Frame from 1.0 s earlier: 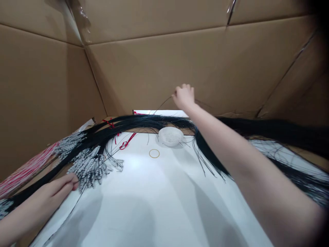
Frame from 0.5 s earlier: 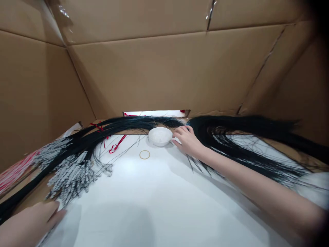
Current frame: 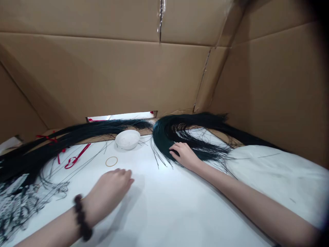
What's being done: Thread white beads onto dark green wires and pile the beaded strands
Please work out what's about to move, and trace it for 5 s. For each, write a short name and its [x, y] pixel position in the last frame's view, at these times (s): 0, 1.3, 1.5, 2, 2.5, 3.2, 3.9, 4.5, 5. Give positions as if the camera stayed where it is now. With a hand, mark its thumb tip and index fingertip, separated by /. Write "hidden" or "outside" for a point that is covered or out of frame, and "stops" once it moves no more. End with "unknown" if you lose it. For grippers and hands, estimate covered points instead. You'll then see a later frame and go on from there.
thin dark green wire: hidden [169, 143] [168, 147] [179, 141] [176, 144] [178, 144] [175, 143] [180, 142] [173, 144]
left hand: [139, 175]/[136, 183] [166, 147]/[168, 152] [168, 149]/[170, 153] [161, 153]/[173, 149] [172, 149]/[176, 154] [173, 149]/[176, 152] [172, 148]/[178, 147] [170, 145]/[172, 153] [169, 146]/[172, 154]
right hand: [171, 151]/[170, 151] [173, 145]/[171, 144] [171, 150]/[168, 149] [187, 134]/[188, 135] [179, 137]/[181, 141] [184, 144]/[185, 144] [175, 145]/[175, 148] [185, 132]/[191, 144] [177, 142]/[176, 143]

